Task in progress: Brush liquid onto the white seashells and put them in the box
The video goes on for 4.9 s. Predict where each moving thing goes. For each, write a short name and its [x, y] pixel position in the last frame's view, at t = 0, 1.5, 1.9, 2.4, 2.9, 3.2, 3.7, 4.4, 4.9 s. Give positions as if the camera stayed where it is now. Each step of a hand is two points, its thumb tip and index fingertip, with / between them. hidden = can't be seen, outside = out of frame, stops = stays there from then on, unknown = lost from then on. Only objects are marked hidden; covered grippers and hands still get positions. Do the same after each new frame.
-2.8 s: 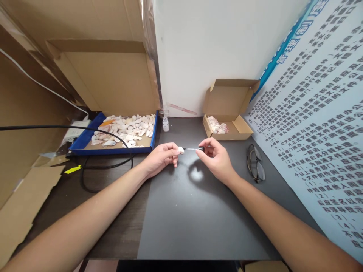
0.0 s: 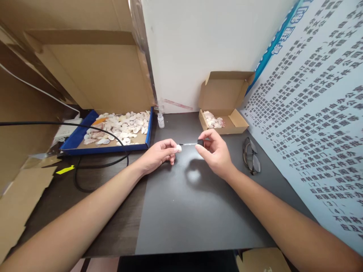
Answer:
right hand: [194, 148]/[198, 144] [196, 142]/[197, 140] [195, 141]/[197, 140] [194, 141]/[196, 141] [194, 142]/[196, 142] [193, 143]/[196, 141] [194, 142]/[196, 140] [193, 145]/[194, 142] [192, 145]/[193, 143]

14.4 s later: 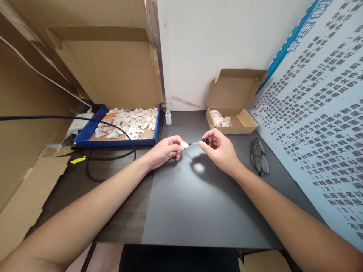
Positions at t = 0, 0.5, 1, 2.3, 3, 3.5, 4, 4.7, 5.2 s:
right hand: [199, 144]/[204, 142] [198, 144]/[203, 143] [199, 143]/[204, 142] [200, 142]/[205, 140] [205, 138]/[207, 138] [200, 144]/[204, 142] [198, 142]/[205, 141] stops

